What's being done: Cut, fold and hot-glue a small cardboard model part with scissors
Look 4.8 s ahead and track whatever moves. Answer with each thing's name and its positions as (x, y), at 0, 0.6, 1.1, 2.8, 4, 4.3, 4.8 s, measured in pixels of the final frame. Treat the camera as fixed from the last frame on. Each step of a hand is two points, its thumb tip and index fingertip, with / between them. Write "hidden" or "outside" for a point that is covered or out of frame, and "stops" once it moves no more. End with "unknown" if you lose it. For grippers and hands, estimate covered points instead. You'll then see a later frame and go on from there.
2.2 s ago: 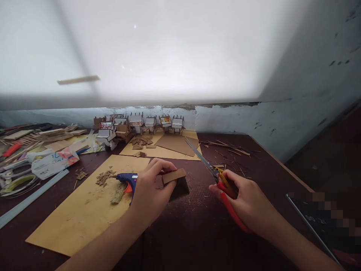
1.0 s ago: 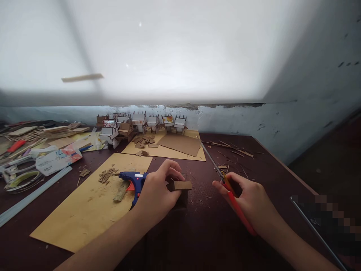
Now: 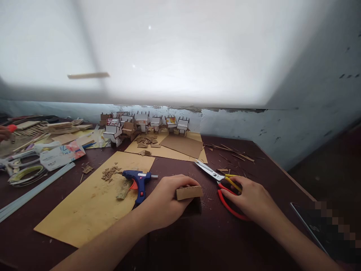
scissors with red and yellow handles: (225, 184) (230, 184) (262, 216) stops
small folded cardboard box part: (190, 200) (189, 191) hidden (193, 180) (179, 170) (177, 169) (182, 175)
brown cardboard sheet: (182, 145) (182, 145) (182, 145) hidden (254, 173) (253, 149) (226, 163)
left hand: (191, 196)/(204, 192) (196, 186)/(197, 186) unknown
right hand: (224, 188)/(226, 179) (230, 186)/(232, 183) (232, 166)/(235, 173) unknown

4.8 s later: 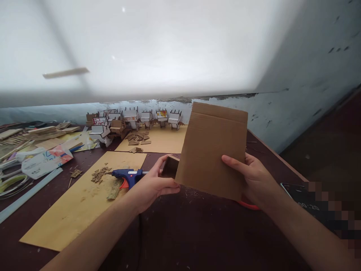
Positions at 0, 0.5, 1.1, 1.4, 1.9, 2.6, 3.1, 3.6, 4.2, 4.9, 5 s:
small folded cardboard box part: (170, 168) (185, 191) (189, 194) (190, 195) (172, 171) (175, 172) (177, 180) (177, 194) (169, 183) (180, 192) (184, 190)
brown cardboard sheet: (214, 151) (208, 160) (209, 163) (208, 163) (198, 146) (199, 144) (198, 147) (193, 137) (184, 149) (189, 149) (190, 148)
left hand: (181, 182)/(176, 158) (187, 199)/(185, 170) (189, 201)/(188, 173) (189, 199)/(186, 171) (186, 175)/(178, 160) (187, 189)/(180, 157) (182, 193)/(178, 166) (181, 168)/(186, 172) (183, 187)/(188, 176) (185, 201)/(187, 174) (189, 196)/(189, 166)
right hand: (221, 153)/(218, 150) (215, 156)/(212, 156) (214, 159)/(212, 158) (214, 158)/(212, 158) (209, 170)/(204, 156) (209, 167)/(207, 151) (208, 168)/(208, 153) (214, 165)/(212, 151) (208, 169)/(208, 161) (211, 167)/(211, 159) (211, 168)/(212, 160)

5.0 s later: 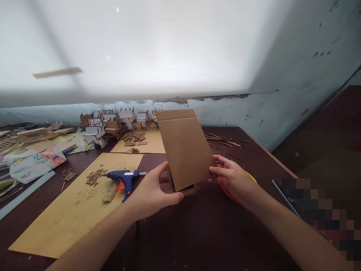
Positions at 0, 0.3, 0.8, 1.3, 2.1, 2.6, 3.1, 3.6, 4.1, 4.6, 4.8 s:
scissors with red and yellow handles: (227, 190) (227, 190) (227, 190) (227, 190) (223, 176) (225, 169) (227, 156) (230, 157) (230, 155) (227, 157) (225, 157)
small folded cardboard box part: (180, 189) (184, 184) (183, 184) (180, 185) (172, 172) (170, 170) (174, 179) stops
brown cardboard sheet: (186, 148) (186, 148) (186, 149) (186, 148) (175, 135) (173, 131) (187, 136) stops
left hand: (185, 195)/(185, 166) (183, 187)/(181, 161) (182, 187)/(179, 161) (178, 174)/(177, 160) (168, 163)/(168, 149) (164, 156)/(164, 143) (170, 163)/(176, 151) (171, 161)/(179, 155) (173, 167)/(179, 154) stops
right hand: (207, 167)/(207, 159) (206, 167)/(208, 160) (206, 167)/(208, 160) (206, 166)/(206, 160) (227, 180)/(225, 170) (223, 174)/(228, 170) (213, 156)/(220, 169) (210, 162)/(212, 160) (211, 161)/(214, 160) (209, 163)/(214, 161) (209, 164)/(216, 163)

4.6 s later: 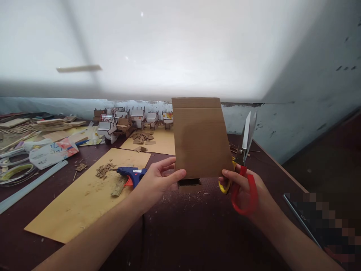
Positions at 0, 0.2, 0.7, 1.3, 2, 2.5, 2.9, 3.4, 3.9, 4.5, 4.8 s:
scissors with red and yellow handles: (242, 166) (239, 166) (238, 166) (224, 179) (213, 195) (212, 198) (211, 198) (215, 190) (216, 192) (210, 200) (211, 202)
small folded cardboard box part: (190, 183) (189, 183) (189, 184) (173, 157) (179, 163) (179, 163) (179, 164) (182, 166) (180, 192) stops
brown cardboard sheet: (201, 139) (201, 139) (200, 141) (167, 119) (178, 117) (177, 116) (176, 115) (189, 114) (187, 115) (170, 121) (171, 119)
left hand: (188, 170)/(191, 159) (188, 170)/(191, 159) (188, 170)/(192, 157) (167, 147)/(164, 138) (172, 151)/(170, 135) (172, 152)/(170, 136) (172, 152)/(170, 136) (184, 167)/(182, 155) (186, 184)/(187, 173) (171, 152)/(172, 173) (172, 153)/(173, 171)
right hand: (221, 169)/(225, 169) (220, 171)/(226, 171) (219, 169)/(222, 169) (215, 175)/(219, 192) (196, 194)/(215, 206) (193, 195)/(214, 207) (193, 193)/(215, 206) (200, 184)/(217, 201) (201, 185)/(217, 203) (194, 198)/(214, 211) (193, 201)/(218, 213)

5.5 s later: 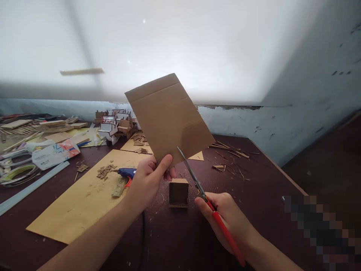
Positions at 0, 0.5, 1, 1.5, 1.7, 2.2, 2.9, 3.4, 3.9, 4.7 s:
scissors with red and yellow handles: (208, 203) (207, 201) (214, 196) (231, 189) (246, 209) stops
small folded cardboard box part: (179, 193) (179, 193) (179, 193) (179, 193) (179, 193) (180, 193) (183, 191) (183, 178) (178, 175) (173, 173)
brown cardboard sheet: (169, 120) (169, 121) (156, 114) (196, 145) (210, 151) (231, 163) (226, 169) (225, 167) (222, 168) (219, 166)
left hand: (172, 155)/(174, 174) (171, 154)/(173, 170) (161, 145)/(163, 154) (187, 176)/(186, 181) (197, 189)/(196, 191) (188, 182)/(180, 180) (192, 213)/(193, 174) (193, 202)/(187, 158) (193, 192)/(182, 152) (190, 187)/(179, 155)
right hand: (190, 200)/(214, 214) (191, 199)/(214, 212) (199, 204)/(221, 211) (226, 178)/(231, 176) (247, 156)/(227, 169) (235, 161)/(231, 159) (231, 164)/(225, 162) (232, 163)/(225, 160) (229, 163)/(224, 162) (226, 163)/(221, 161)

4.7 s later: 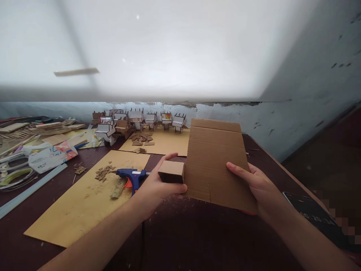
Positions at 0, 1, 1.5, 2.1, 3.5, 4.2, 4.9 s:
small folded cardboard box part: (171, 172) (177, 178) (185, 204) (185, 204) (185, 204) (185, 204) hidden
brown cardboard sheet: (218, 164) (225, 159) (224, 159) (224, 159) (223, 161) (206, 167) (203, 169)
left hand: (189, 187)/(178, 154) (192, 190)/(180, 167) (192, 193)/(193, 169) (192, 185)/(197, 186) (194, 182)/(187, 193) (181, 207)/(168, 190) (179, 207)/(183, 180)
right hand: (225, 160)/(220, 159) (232, 159)/(227, 160) (232, 161)/(225, 160) (228, 165)/(223, 159) (229, 166)/(220, 159) (214, 181)/(205, 170) (206, 185)/(200, 173)

